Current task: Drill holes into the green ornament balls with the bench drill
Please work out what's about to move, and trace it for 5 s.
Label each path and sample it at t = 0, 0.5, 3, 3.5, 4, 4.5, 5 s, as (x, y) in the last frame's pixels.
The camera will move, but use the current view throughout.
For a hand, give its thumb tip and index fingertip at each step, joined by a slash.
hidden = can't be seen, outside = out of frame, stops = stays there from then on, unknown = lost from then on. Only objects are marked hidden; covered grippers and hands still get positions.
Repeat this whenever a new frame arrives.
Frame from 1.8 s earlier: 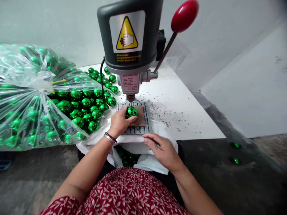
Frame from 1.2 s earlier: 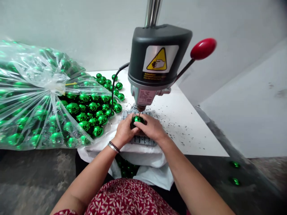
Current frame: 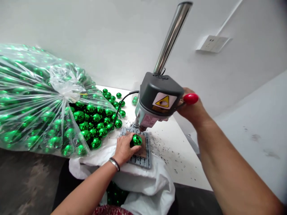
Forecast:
drill feed lever with red knob: (189, 99) (190, 99) (176, 146) (186, 117) (186, 117) (186, 120) (198, 119)
green ornament ball: (136, 141) (137, 141) (136, 142) (133, 154) hidden hidden hidden
green ornament ball: hidden hidden hidden hidden hidden (118, 137) (130, 136)
left hand: (139, 147)/(136, 136) (139, 147)/(136, 136) (140, 148)/(136, 137) (135, 163)/(134, 149) (106, 137)/(106, 127) (118, 135)/(120, 131) (133, 139)/(130, 130)

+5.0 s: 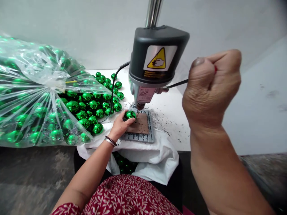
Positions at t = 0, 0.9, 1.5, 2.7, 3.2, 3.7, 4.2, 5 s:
drill feed lever with red knob: (207, 72) (210, 74) (210, 75) (195, 105) (186, 113) (206, 77) (207, 68) (209, 69)
green ornament ball: (130, 116) (136, 120) (135, 117) (136, 120) (136, 120) (136, 121) (122, 172) hidden
left hand: (134, 119)/(130, 111) (139, 123)/(137, 114) (138, 121)/(135, 113) (140, 124)/(137, 115) (140, 125)/(136, 115) (141, 125)/(137, 116) (127, 143)/(129, 131) (106, 115)/(108, 108)
right hand: (203, 58)/(198, 71) (205, 60)/(202, 74) (200, 61)/(207, 74) (184, 100)/(185, 103) (177, 109)/(179, 109) (191, 76)/(192, 82) (195, 63)/(194, 68) (196, 60)/(195, 67)

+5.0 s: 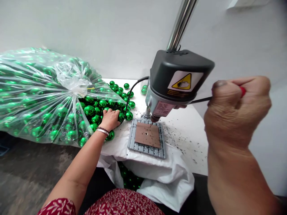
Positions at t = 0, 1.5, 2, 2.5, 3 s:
green ornament ball: hidden (133, 129) (138, 129) (143, 127) (147, 131)
left hand: (117, 121)/(119, 115) (134, 125)/(135, 127) (142, 132)/(138, 124) (147, 132)/(144, 121) (150, 137)/(148, 124)
right hand: (221, 83)/(219, 89) (226, 81)/(218, 89) (224, 81)/(224, 91) (228, 82)/(228, 90) (225, 82)/(227, 92)

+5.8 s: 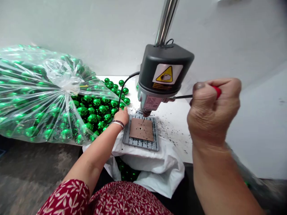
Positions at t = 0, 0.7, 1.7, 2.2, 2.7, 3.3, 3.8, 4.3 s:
drill feed lever with red knob: hidden (213, 93) (214, 95) (214, 96) (213, 95) (213, 96) (206, 110) (196, 123)
green ornament ball: hidden (133, 123) (138, 123) (140, 125) (138, 121) (142, 125) stops
left hand: (125, 115)/(125, 109) (136, 123)/(135, 120) (140, 126)/(139, 116) (141, 130)/(141, 119) (142, 123)/(139, 119) (144, 131)/(142, 119) (145, 132)/(143, 119) (145, 132)/(144, 121)

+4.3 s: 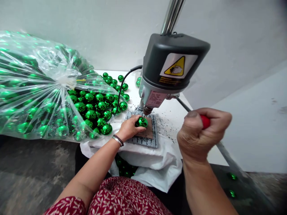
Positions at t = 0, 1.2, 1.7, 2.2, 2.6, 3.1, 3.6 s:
drill feed lever with red knob: (202, 121) hidden hidden (225, 92) (226, 92) (226, 92) (219, 106)
green ornament ball: (142, 123) (125, 164) hidden hidden hidden hidden hidden
green ornament ball: (107, 129) (107, 129) (118, 128) (131, 121) (136, 121) (141, 122) (141, 123)
left hand: (144, 129)/(143, 117) (108, 133)/(105, 126) (119, 132)/(120, 122) (135, 124)/(131, 117) (139, 125)/(137, 115) (144, 128)/(143, 117) (144, 129)/(143, 117)

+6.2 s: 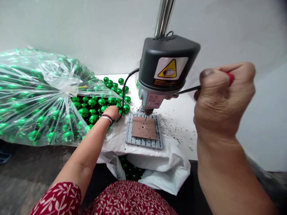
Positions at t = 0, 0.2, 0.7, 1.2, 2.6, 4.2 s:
drill feed lever with red knob: hidden hidden hidden hidden (224, 84) (213, 106)
green ornament ball: hidden hidden (115, 108) (135, 122) (141, 121) (144, 125)
left hand: (121, 118)/(117, 115) (121, 117)/(118, 113) (118, 112)/(115, 104) (138, 123)/(133, 116) (144, 123)/(143, 118) (147, 131)/(145, 119)

